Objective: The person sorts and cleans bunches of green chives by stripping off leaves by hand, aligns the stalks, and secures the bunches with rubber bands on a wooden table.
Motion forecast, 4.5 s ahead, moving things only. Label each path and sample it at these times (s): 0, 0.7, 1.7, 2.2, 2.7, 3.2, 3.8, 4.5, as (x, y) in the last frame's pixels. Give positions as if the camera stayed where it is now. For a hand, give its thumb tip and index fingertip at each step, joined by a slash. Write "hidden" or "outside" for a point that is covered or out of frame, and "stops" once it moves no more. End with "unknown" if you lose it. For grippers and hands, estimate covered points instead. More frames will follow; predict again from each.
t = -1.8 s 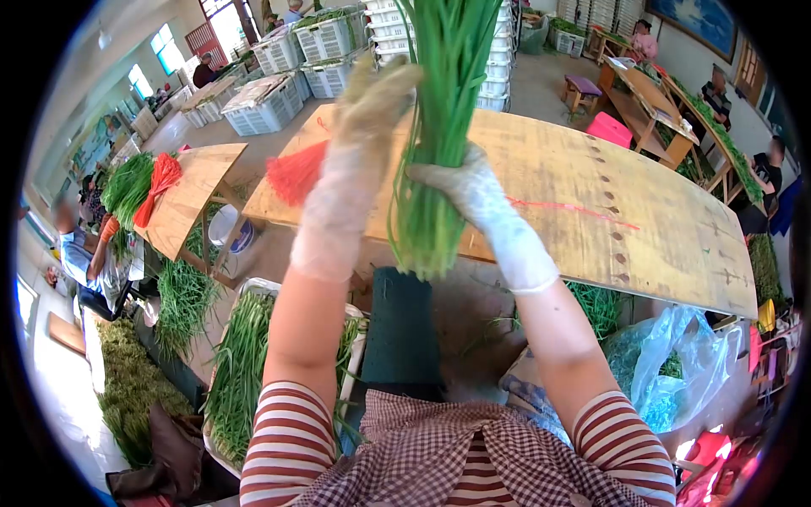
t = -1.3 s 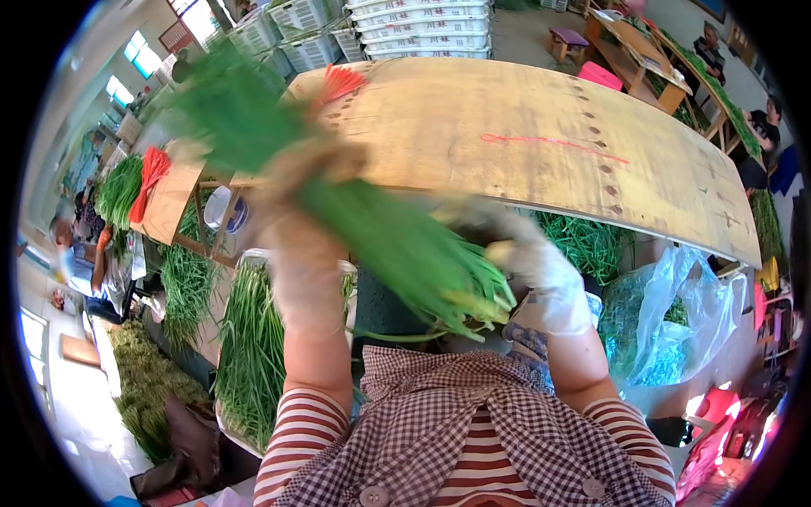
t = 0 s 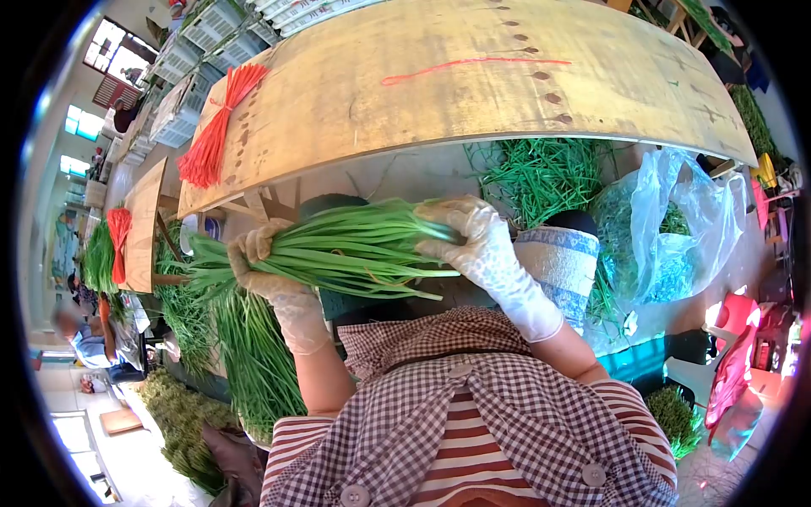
bunch of green chives: (332, 247) (341, 251) (344, 232) (332, 226) (333, 233) (338, 237) (333, 247) (332, 239)
left hand: (234, 242)/(247, 260) (250, 243)/(262, 247) (259, 244)/(273, 246) (243, 253)/(254, 252) stops
right hand: (429, 239)/(429, 215) (494, 208)/(482, 215) (419, 231)/(428, 194) (439, 216)/(437, 202) (424, 233)/(422, 220) (446, 196)/(448, 178) (452, 219)/(448, 212) (423, 225)/(417, 196)

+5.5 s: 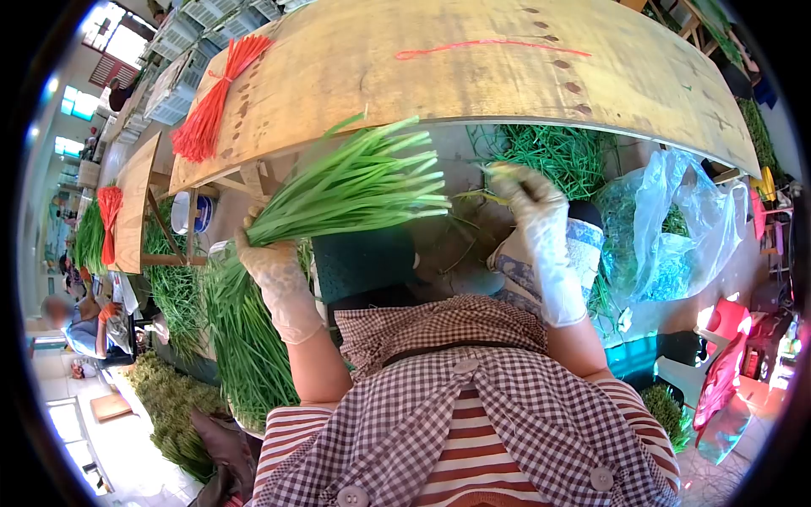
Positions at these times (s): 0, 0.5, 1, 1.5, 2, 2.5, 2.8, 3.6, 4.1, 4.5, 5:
bunch of green chives: (329, 193) (337, 198) (351, 204) (341, 199) (334, 202) (332, 197) (334, 200) (332, 193) (333, 199) (317, 194) (323, 197)
left hand: (240, 228)/(250, 223) (243, 228)/(253, 220) (249, 215)/(258, 213) (244, 220)/(253, 218) (238, 225)/(247, 222) (236, 227)/(247, 218) (240, 227)/(249, 224) (244, 231)/(253, 221) (245, 228)/(255, 221) (225, 231)/(233, 220) (235, 231)/(243, 227)
right hand: (490, 183)/(492, 171) (477, 193)/(479, 176) (478, 207)/(468, 203) (430, 236)/(428, 217) (519, 213)/(519, 202) (426, 239)/(421, 225) (421, 246)/(419, 234) (424, 237)/(407, 222) (445, 230)/(438, 222) (499, 201)/(500, 188) (472, 200)/(470, 183)

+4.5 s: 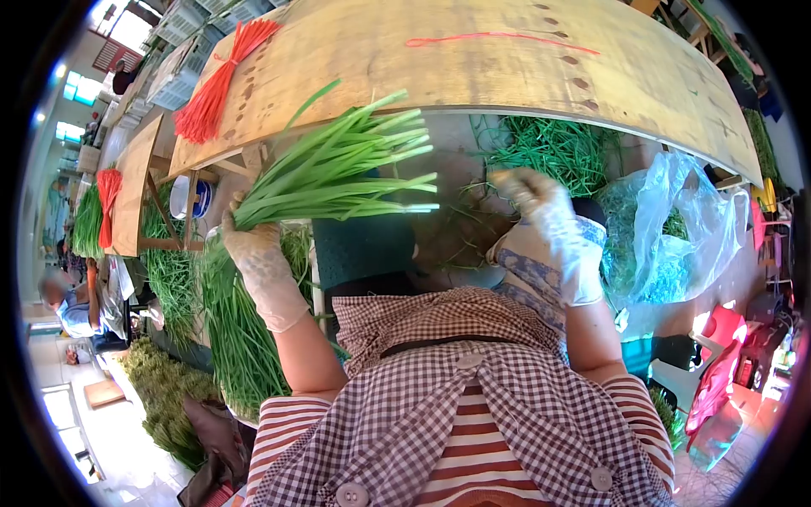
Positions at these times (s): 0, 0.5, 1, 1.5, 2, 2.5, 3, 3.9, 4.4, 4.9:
bunch of green chives: (319, 177) (326, 180) (336, 191) (343, 194) (354, 200) (343, 206) (344, 213) (338, 203) (333, 212) (343, 215)
left hand: (225, 213)/(233, 201) (235, 212)/(243, 208) (241, 210)/(252, 208) (245, 202)/(257, 199) (249, 194)/(257, 205) (234, 205)/(245, 223) (231, 203)/(242, 217) (223, 211)/(235, 223) (220, 215)/(232, 228) (228, 209)/(240, 225)
right hand: (503, 190)/(505, 178) (478, 187)/(476, 170) (434, 245)/(435, 240) (455, 197)/(447, 178) (450, 211)/(434, 195) (442, 218)/(439, 199) (441, 216)/(429, 202) (427, 217)/(425, 207) (464, 219)/(464, 205) (428, 238)/(426, 219)

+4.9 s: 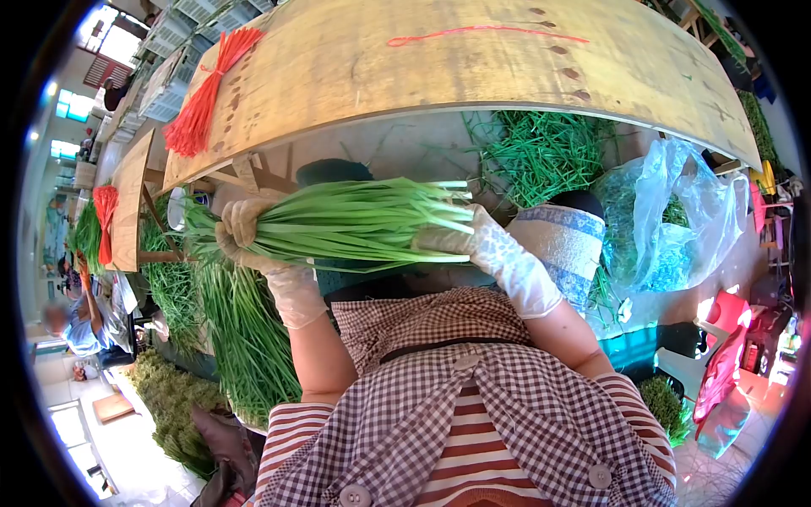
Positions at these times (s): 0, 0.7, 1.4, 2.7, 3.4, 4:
bunch of green chives: (332, 223) (313, 232) (304, 218) (340, 222) (316, 221) (329, 232)
left hand: (218, 225)/(231, 239) (196, 249)/(213, 256) (199, 239)/(212, 252) (233, 207)/(243, 228) (203, 228)/(219, 243) (203, 235)/(220, 243)
right hand: (419, 242)/(417, 222) (467, 239)/(460, 231) (478, 217)/(474, 207) (489, 177)/(483, 171) (505, 182)/(506, 165) (470, 185)/(462, 160)

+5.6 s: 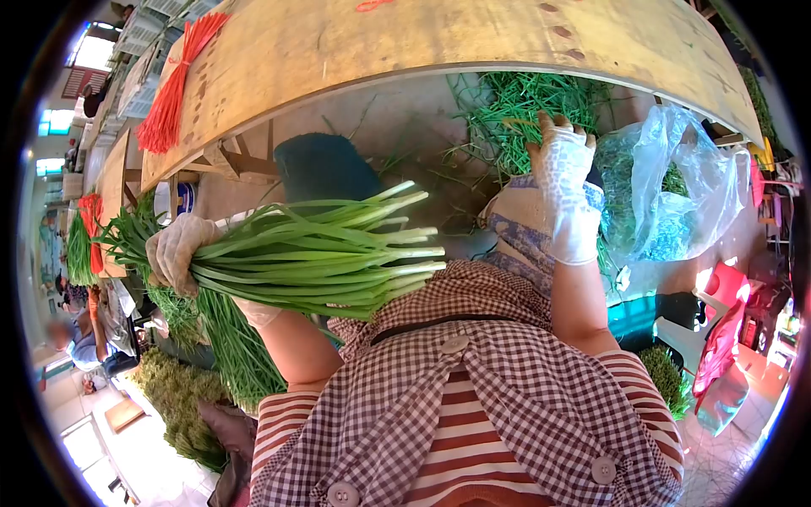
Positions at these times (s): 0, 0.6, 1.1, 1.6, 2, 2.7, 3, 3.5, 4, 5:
bunch of green chives: (281, 256) (289, 251) (288, 239) (294, 229) (299, 233) (313, 198) (318, 193) (311, 188) (310, 184) (323, 187)
left hand: (150, 280)/(164, 279) (155, 273)/(175, 275) (161, 248)/(180, 260) (168, 246)/(187, 253) (175, 234)/(193, 243) (212, 202)/(226, 217) (221, 192)/(231, 207) (207, 196)/(217, 212) (200, 200)/(212, 218) (217, 194)/(229, 210)
right hand: (522, 133)/(525, 122) (408, 222)/(404, 202) (486, 156)/(475, 156) (413, 198)/(404, 188) (432, 209)/(431, 206) (428, 182)/(394, 165) (435, 177)/(403, 166) (472, 152)/(450, 143) (433, 152)/(431, 135) (444, 156)/(438, 138)

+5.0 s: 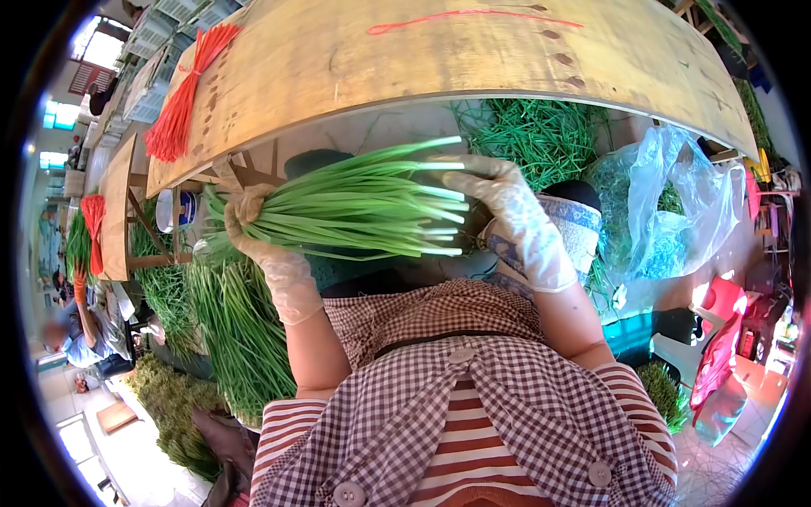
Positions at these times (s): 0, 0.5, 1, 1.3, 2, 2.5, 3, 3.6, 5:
bunch of green chives: (332, 207) (341, 226) (321, 224) (328, 231) (315, 243) (314, 250) (292, 248) (298, 239) (317, 221)
left hand: (228, 208)/(239, 224) (230, 204)/(242, 223) (206, 227)/(224, 240) (213, 224)/(228, 239) (198, 242)/(215, 255) (200, 247)/(216, 256) (180, 255)/(197, 270) (184, 251)/(201, 265) (218, 226)/(230, 242)
right hand: (450, 182)/(444, 164) (451, 221)/(435, 211) (461, 208)/(451, 182) (424, 221)/(419, 206) (421, 254)/(421, 233) (407, 253)/(401, 244) (523, 190)/(523, 180) (462, 209)/(455, 205) (467, 183)/(471, 161)

